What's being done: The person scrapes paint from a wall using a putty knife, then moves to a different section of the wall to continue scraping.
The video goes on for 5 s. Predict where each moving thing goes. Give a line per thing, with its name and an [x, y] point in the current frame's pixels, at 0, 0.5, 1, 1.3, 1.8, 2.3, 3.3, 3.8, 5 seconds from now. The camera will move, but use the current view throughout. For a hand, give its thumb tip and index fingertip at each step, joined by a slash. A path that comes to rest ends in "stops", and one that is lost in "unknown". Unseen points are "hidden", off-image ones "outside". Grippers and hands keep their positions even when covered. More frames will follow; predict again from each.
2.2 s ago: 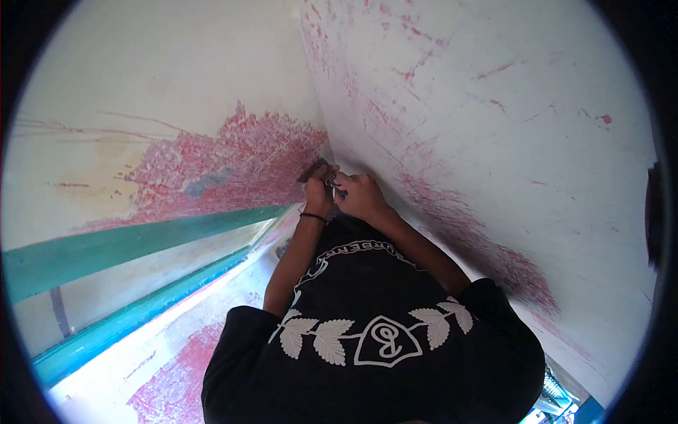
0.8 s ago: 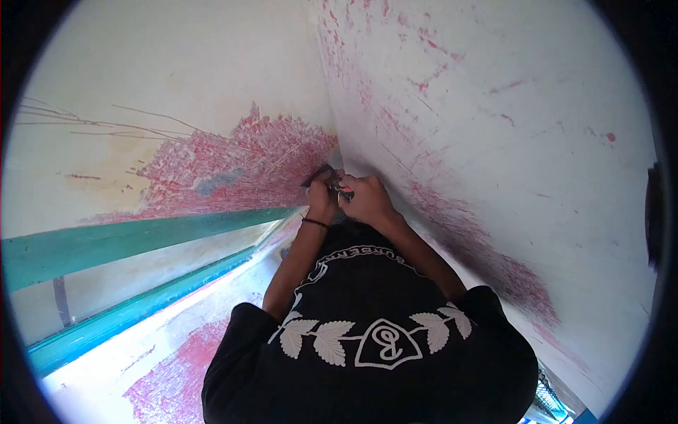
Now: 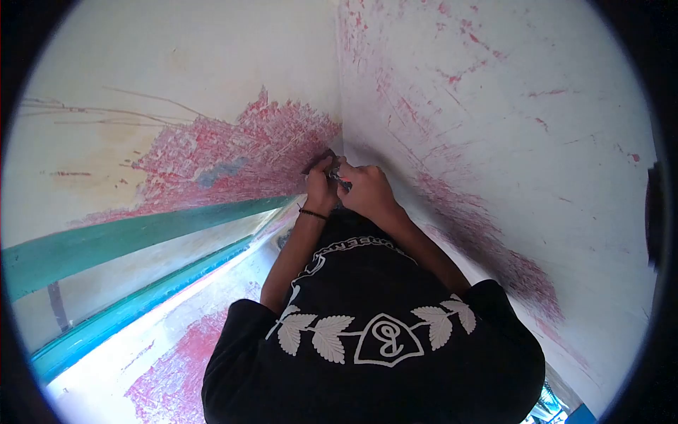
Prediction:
left hand: [329, 159]/[336, 157] [332, 157]/[339, 156] [335, 152]/[339, 150] [336, 151]/[342, 148] [337, 149]/[342, 146] [337, 151]/[342, 147] [337, 150]/[342, 149] [334, 164]/[340, 160] [330, 173]/[334, 179]
right hand: [342, 185]/[340, 163] [346, 182]/[346, 165] [347, 180]/[348, 165] [350, 177]/[351, 165] [353, 178]/[352, 167] [350, 180]/[349, 168] [351, 179]/[354, 171] [356, 190]/[359, 176] [329, 181]/[323, 177]

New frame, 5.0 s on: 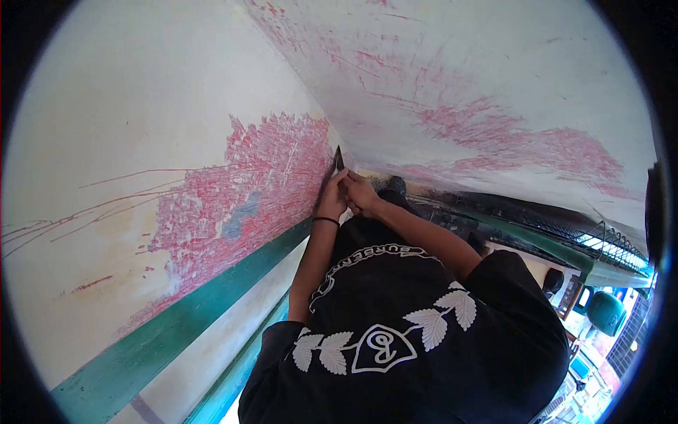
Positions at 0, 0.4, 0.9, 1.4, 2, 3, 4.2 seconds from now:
metal putty knife with dark handle: [340, 166] [338, 171] [338, 170] [339, 169] [334, 165] [338, 149] [346, 145]
left hand: [343, 169]/[350, 172] [345, 175]/[351, 175] [344, 172]/[349, 175] [347, 171]/[351, 177] [349, 166]/[349, 171] [355, 152]/[358, 155] [337, 143]/[340, 136]
right hand: [346, 176]/[338, 176] [344, 186]/[338, 186] [345, 188]/[342, 187] [351, 187]/[347, 182] [350, 182]/[348, 170] [360, 167]/[356, 152] [368, 159]/[365, 146]

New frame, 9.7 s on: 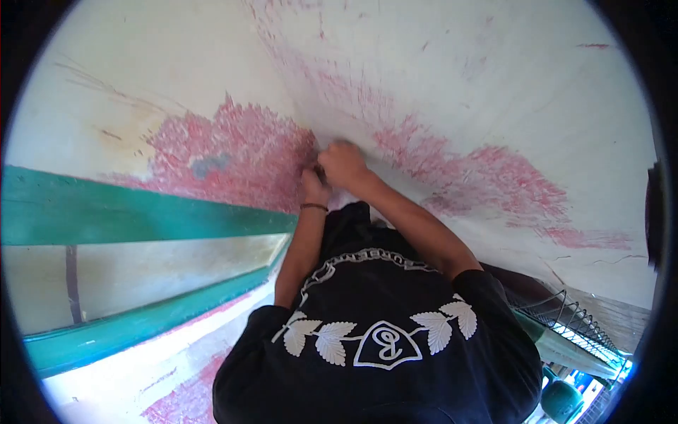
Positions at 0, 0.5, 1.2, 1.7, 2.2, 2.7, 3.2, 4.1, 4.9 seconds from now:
right hand: [328, 171]/[329, 169] [325, 166]/[325, 161] [330, 171]/[327, 166] [332, 169]/[332, 165] [341, 179]/[338, 175] [334, 176]/[330, 171] stops

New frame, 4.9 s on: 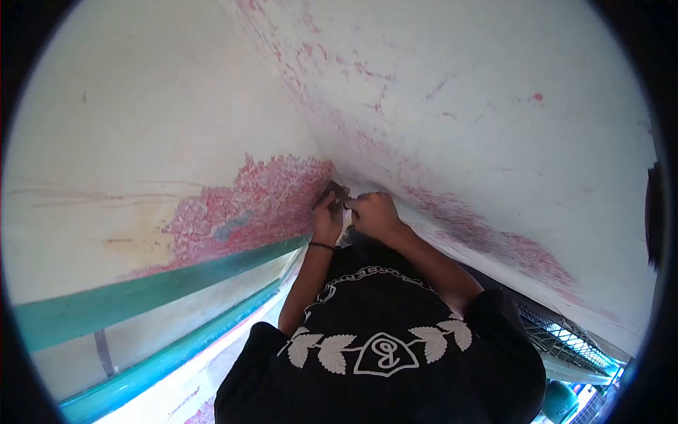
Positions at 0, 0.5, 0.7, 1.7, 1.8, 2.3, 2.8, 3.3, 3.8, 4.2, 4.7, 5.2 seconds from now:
metal putty knife with dark handle: [339, 196] [338, 196] [339, 194] [336, 198] [338, 197] [336, 195] [339, 196] [340, 197] [341, 196] [342, 203] [365, 238] [327, 233]
left hand: [333, 192]/[336, 182] [335, 196]/[335, 187] [334, 193]/[336, 185] [332, 194]/[335, 186] [331, 192]/[333, 184] [333, 197]/[336, 190] [334, 193]/[337, 185] [334, 192]/[336, 183] [335, 189]/[337, 180] [337, 195]/[341, 188] [325, 226]/[342, 218] [291, 296]/[304, 287]
right hand: [357, 211]/[353, 205] [353, 214]/[352, 209] [352, 213]/[350, 208] [351, 208]/[347, 203] [354, 211]/[350, 206] [353, 213]/[350, 207] [356, 215]/[351, 208] [355, 216]/[351, 210] [354, 211]/[354, 205] [360, 227]/[356, 216] [365, 235]/[362, 238] [325, 246]/[328, 234]

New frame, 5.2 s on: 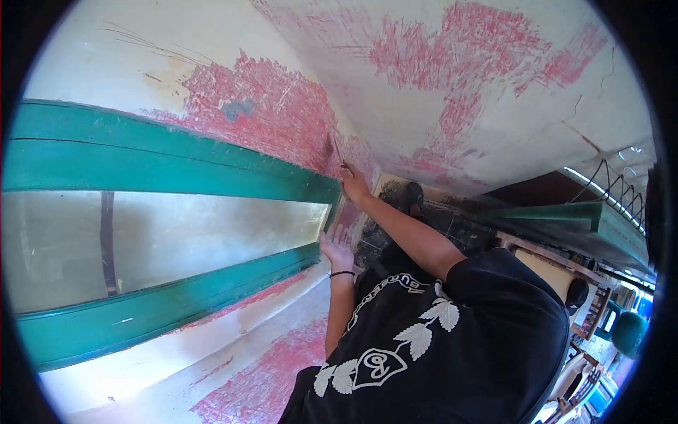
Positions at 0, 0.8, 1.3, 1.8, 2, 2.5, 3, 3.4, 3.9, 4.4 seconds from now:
metal putty knife with dark handle: [341, 159] [344, 154] [345, 150] [346, 156] [349, 150] [346, 155] [347, 157] [348, 152] [350, 146] [344, 133]
left hand: [319, 230]/[334, 224] [335, 159]/[349, 161] [353, 148]/[359, 155] [355, 158]/[357, 162] [355, 150]/[356, 153] [356, 155]/[359, 157] [353, 157]/[358, 162] [352, 152]/[359, 157] [355, 147]/[360, 153] [346, 127]/[353, 128]
right hand: [342, 170]/[344, 162] [341, 160]/[344, 148] [346, 164]/[348, 148] [346, 166]/[349, 152] [347, 162]/[350, 158] [350, 167]/[352, 160] [349, 167]/[351, 168] [347, 164]/[347, 166] [349, 161]/[350, 164] [363, 142]/[357, 131]

